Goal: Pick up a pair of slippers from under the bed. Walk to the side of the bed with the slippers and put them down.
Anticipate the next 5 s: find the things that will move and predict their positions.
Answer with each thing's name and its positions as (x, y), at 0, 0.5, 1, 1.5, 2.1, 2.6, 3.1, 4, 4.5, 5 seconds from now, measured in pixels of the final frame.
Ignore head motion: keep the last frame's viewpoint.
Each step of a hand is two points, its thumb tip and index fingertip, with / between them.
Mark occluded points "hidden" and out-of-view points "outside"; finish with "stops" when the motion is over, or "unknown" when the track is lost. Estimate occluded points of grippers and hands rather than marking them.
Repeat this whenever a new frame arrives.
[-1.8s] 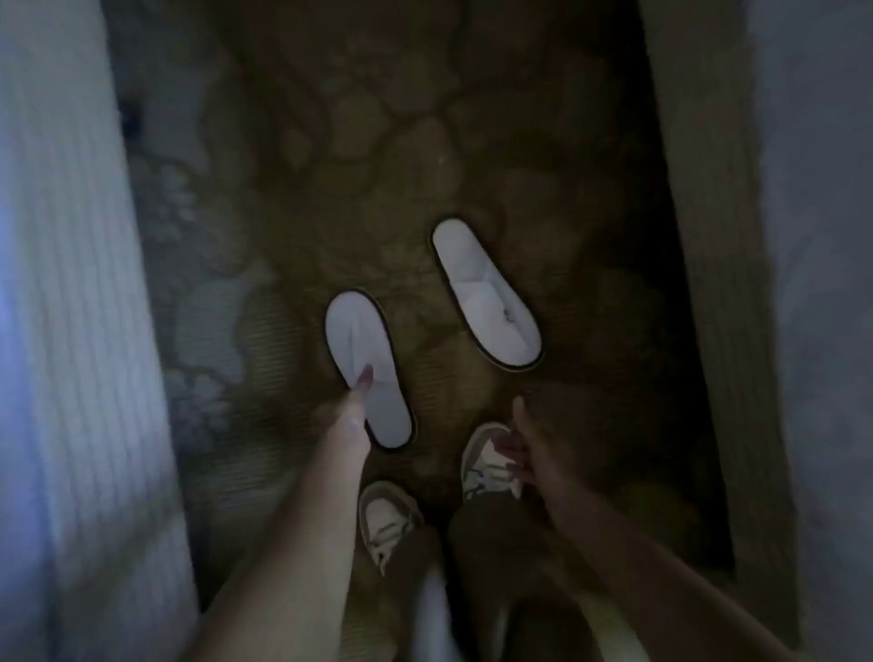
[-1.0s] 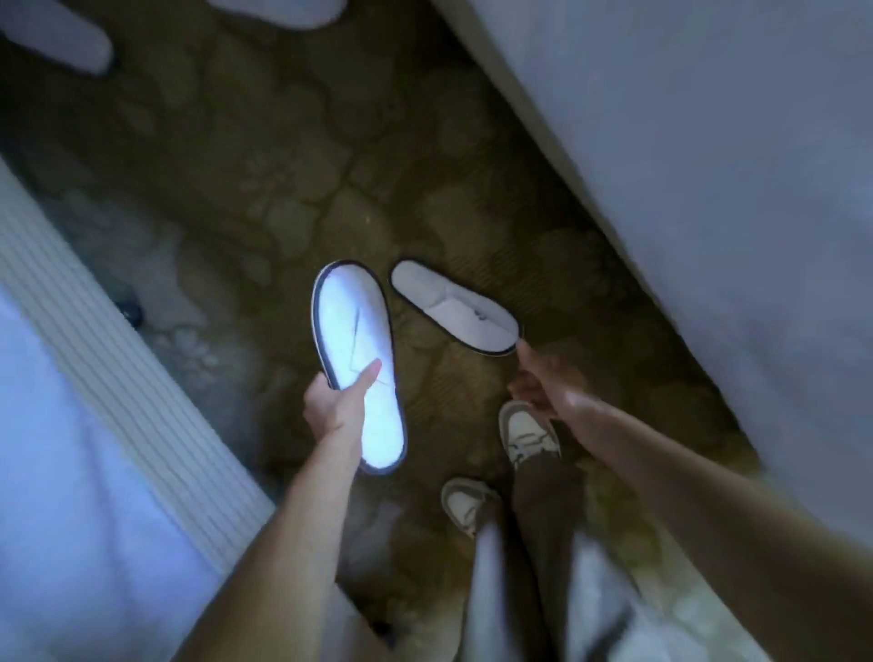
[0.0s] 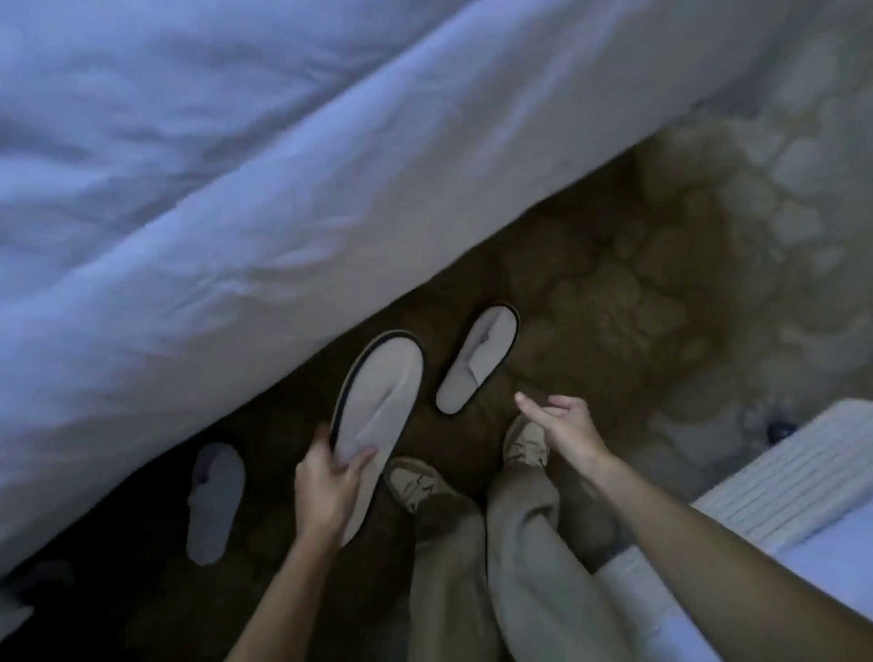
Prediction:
white slipper with dark trim: (371, 430) (386, 372) (388, 380) (807, 474) hidden hidden hidden outside outside outside
white slipper with dark trim and logo: (477, 359) (479, 357) (491, 365) outside hidden hidden hidden outside outside outside
left hand: (379, 448)/(342, 428) (395, 381)/(366, 361) (402, 387)/(374, 366) outside/(767, 435) unknown
right hand: (512, 396)/(544, 402) (457, 353)/(493, 372) (481, 358)/(499, 362) outside unknown

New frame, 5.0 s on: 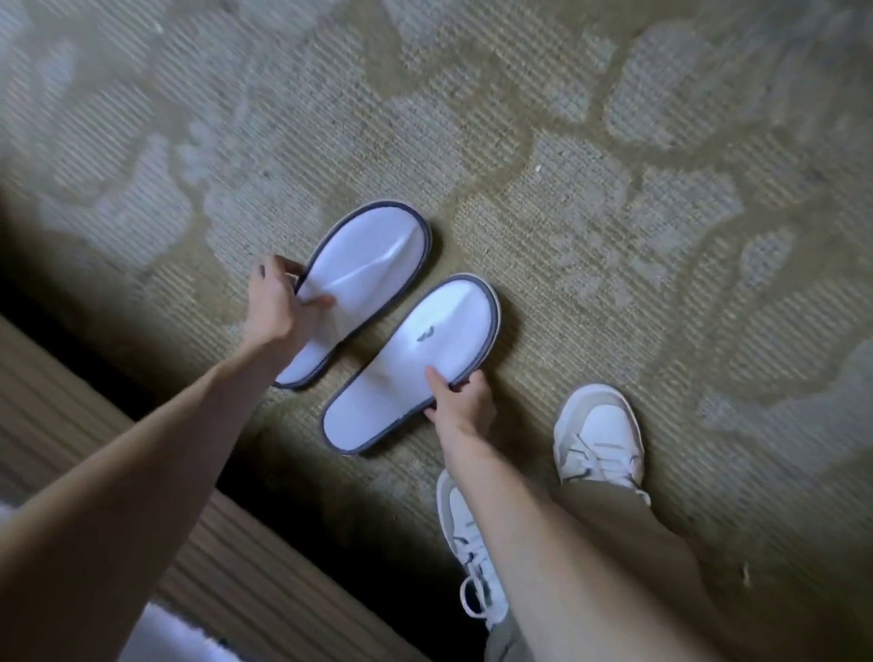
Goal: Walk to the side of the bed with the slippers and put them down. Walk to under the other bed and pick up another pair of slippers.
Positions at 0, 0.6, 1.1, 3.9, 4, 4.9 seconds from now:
right hand: (420, 365)/(437, 376) (438, 354)/(443, 386) unknown

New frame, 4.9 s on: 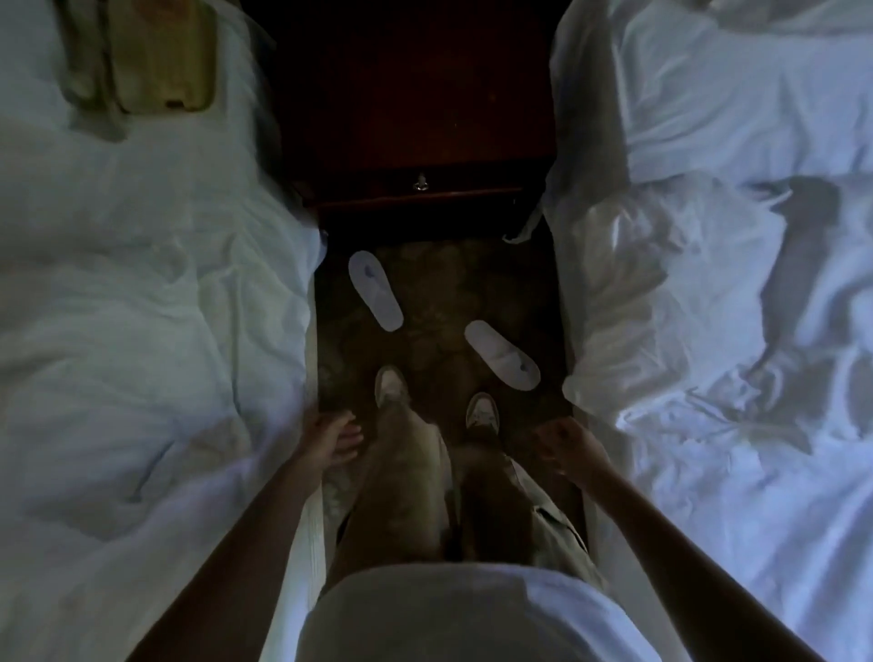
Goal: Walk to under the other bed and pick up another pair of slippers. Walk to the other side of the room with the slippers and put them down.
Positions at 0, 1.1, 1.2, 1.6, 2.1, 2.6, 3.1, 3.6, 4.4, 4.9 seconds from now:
all-white slipper with logo: (375, 291) hidden hidden (395, 296) (465, 288) (486, 278) (493, 281) (494, 395) outside outside
all-white slipper with logo: (502, 355) (502, 355) (502, 355) (502, 355) (502, 355) (502, 355) (503, 353) (402, 482) outside outside

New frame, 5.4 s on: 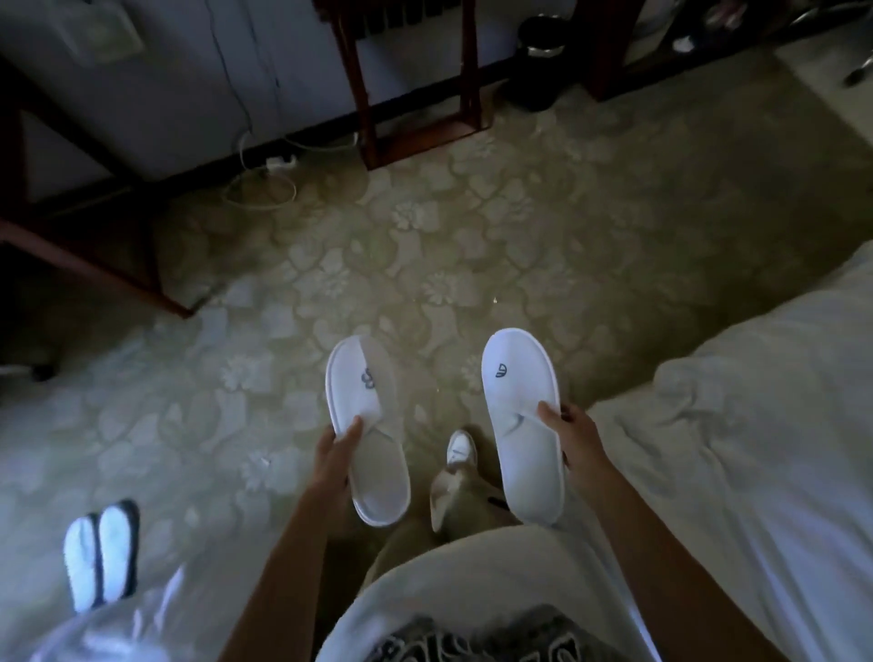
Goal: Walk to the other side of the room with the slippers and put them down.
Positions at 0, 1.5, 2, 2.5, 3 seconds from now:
all-white slipper with logo: (368, 430) (601, 266) (586, 318) (590, 348) (586, 348)
all-white slipper with logo: (524, 424) (674, 248) (623, 311) (617, 329) (615, 331)
left hand: (365, 420)/(369, 419) (604, 259)/(591, 263) (588, 318)/(579, 322) (590, 350)/(574, 352) (588, 350)/(569, 355)
right hand: (535, 403)/(539, 408) (687, 230)/(689, 244) (629, 302)/(632, 305) (622, 321)/(629, 322) (621, 326)/(630, 323)

